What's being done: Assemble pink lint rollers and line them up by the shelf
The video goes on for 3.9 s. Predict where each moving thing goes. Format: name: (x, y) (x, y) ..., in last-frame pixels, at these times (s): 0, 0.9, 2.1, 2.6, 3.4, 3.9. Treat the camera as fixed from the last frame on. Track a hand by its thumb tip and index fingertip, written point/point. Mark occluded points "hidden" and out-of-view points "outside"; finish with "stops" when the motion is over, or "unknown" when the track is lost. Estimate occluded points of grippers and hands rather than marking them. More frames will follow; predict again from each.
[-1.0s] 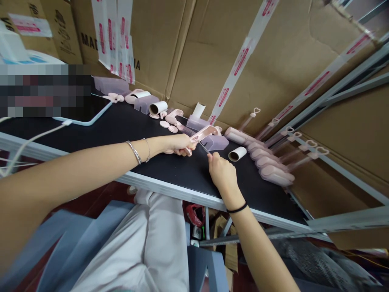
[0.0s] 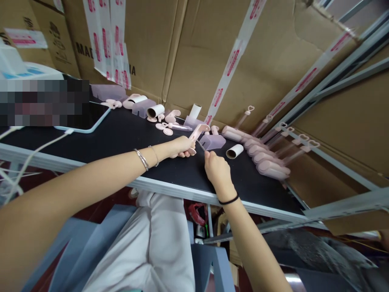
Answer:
pink lint roller frame: (198, 133) hidden (152, 132) stops
thin screwdriver: (204, 149) hidden (263, 133) (242, 128) (226, 129) (242, 129)
white adhesive roll: (235, 151) hidden (202, 129) stops
translucent purple roller cover: (213, 141) (194, 134) (181, 125) hidden hidden hidden
pink lint roller frame: (274, 169) (274, 169) (244, 126) (228, 124) (210, 129) (207, 139)
white adhesive roll: hidden hidden (228, 127) (215, 123) (200, 134) (199, 143)
translucent purple roller cover: (272, 172) (272, 172) (227, 129) (199, 119) hidden hidden
left hand: (197, 150)/(194, 149) (193, 136)/(188, 122) (207, 136)/(207, 136) (202, 134)/(194, 114) (198, 119)/(197, 116) (200, 136)/(195, 131)

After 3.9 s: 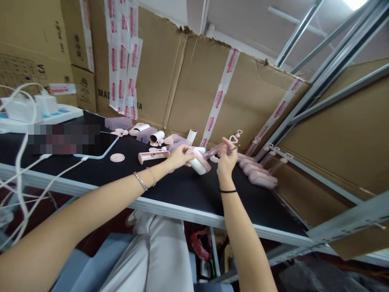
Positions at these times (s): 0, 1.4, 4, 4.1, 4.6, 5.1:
thin screwdriver: (232, 151) hidden (208, 148) (205, 149) (196, 153) (193, 155)
pink lint roller frame: (202, 160) (197, 147) (192, 172) stops
white adhesive roll: (196, 164) (201, 150) (192, 147) (180, 139) (173, 138) (173, 138)
left hand: (196, 158)/(192, 153) (195, 167)/(194, 148) (196, 149)/(194, 147) (184, 140)/(184, 141) (178, 137)/(176, 138) (178, 137)/(176, 138)
right hand: (225, 145)/(223, 142) (194, 152)/(196, 156) (199, 153)/(197, 156) unknown

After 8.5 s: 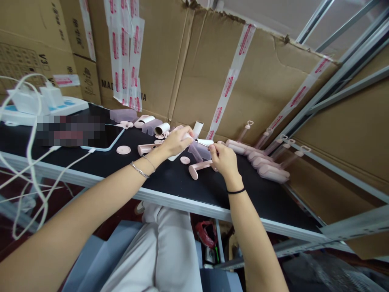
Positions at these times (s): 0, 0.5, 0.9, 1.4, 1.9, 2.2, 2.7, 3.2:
thin screwdriver: (204, 145) (202, 145) (205, 144) (206, 141) (221, 134) (202, 146) (241, 144) (254, 146)
pink lint roller frame: (201, 166) (201, 166) (201, 166) (201, 166) (201, 166) (197, 168) (222, 153) (233, 151)
white adhesive roll: (177, 151) (174, 154) (174, 156) (187, 139) (183, 139) (186, 149) (203, 149) (212, 162)
left hand: (191, 140)/(193, 139) (189, 142)/(192, 136) (194, 139)/(189, 133) (186, 126)/(179, 118) (187, 126)/(182, 124) (195, 141)/(190, 136) (200, 155)/(201, 155) (204, 172)/(210, 172)
right hand: (211, 146)/(209, 152) (208, 148)/(209, 154) (211, 146)/(212, 152) (212, 143)/(210, 150) (210, 142)/(214, 147) (195, 156)/(203, 156) (229, 141)/(238, 145) (239, 140)/(247, 147)

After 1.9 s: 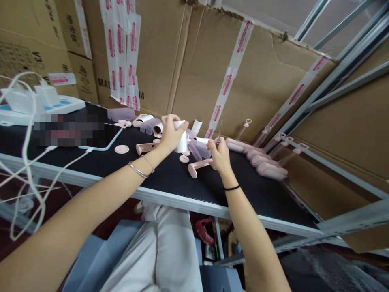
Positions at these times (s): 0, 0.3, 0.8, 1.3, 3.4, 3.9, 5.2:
thin screwdriver: (219, 133) (200, 145) (240, 143) (252, 144) hidden (207, 138) (202, 153)
pink lint roller frame: (200, 165) (196, 167) (221, 152) (231, 150) (197, 129) (198, 124) (195, 146)
white adhesive roll: (181, 138) (185, 148) (203, 148) (213, 161) (217, 153) stops
left hand: (185, 125)/(180, 123) (193, 140)/(188, 135) (199, 154)/(199, 154) (203, 171)/(209, 171) (198, 133)/(198, 140) (198, 132)/(199, 136) (193, 152)/(191, 157)
right hand: (209, 141)/(212, 146) (193, 155)/(202, 155) (228, 139)/(236, 144) (238, 139)/(245, 145) unknown

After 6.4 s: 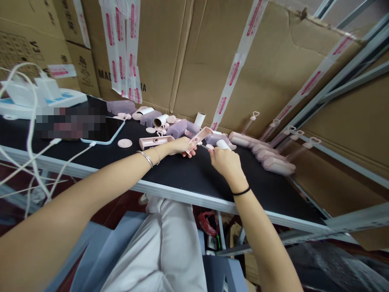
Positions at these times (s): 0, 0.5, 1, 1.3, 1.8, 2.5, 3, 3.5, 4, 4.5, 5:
thin screwdriver: (207, 148) (207, 147) (205, 147) (205, 148) (204, 147) hidden hidden (230, 108) (275, 124) (241, 117) (233, 128)
pink lint roller frame: (200, 137) (199, 137) (199, 136) (198, 136) (197, 135) (192, 134) (193, 137) hidden hidden hidden hidden
pink lint roller with heart handle: (279, 165) (279, 165) (279, 165) (279, 165) (279, 165) (282, 166) (293, 159) (195, 127) (239, 123) (206, 137) (211, 121)
translucent purple roller cover: (278, 168) (278, 168) (278, 168) (278, 168) (278, 168) hidden hidden (185, 128) (205, 148) stops
left hand: (200, 143)/(195, 150) (201, 141)/(194, 150) (198, 142)/(193, 149) (198, 143)/(192, 149) (196, 144)/(195, 148) (192, 140)/(188, 134) (194, 144)/(193, 136) (190, 120)/(196, 126) (201, 156)/(209, 136) (197, 125)/(194, 124) (203, 136)/(201, 127)
right hand: (210, 151)/(215, 151) (210, 150)/(216, 152) (208, 151)/(214, 153) (208, 152)/(214, 154) (207, 149)/(213, 152) (276, 157)/(294, 158) (289, 151)/(313, 152) (203, 120)/(214, 119) (257, 118)/(253, 125) (217, 122)/(227, 127) (208, 124)/(216, 131)

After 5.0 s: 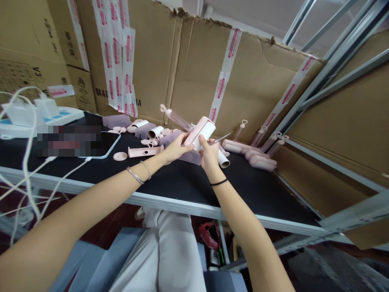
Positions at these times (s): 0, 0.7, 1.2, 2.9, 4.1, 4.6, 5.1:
thin screwdriver: (222, 138) (219, 126) (214, 123) (199, 130) hidden hidden hidden
pink lint roller with heart handle: (200, 134) (199, 134) (198, 135) (176, 143) (181, 138) (171, 131) (197, 141)
left hand: (196, 147)/(194, 137) (194, 154)/(195, 135) (196, 156)/(191, 135) unknown
right hand: (200, 135)/(208, 141) (196, 134)/(208, 136) (196, 137)/(203, 133) (193, 147)/(201, 143) (194, 145)/(194, 133) (177, 149)/(171, 149) (196, 137)/(197, 134)

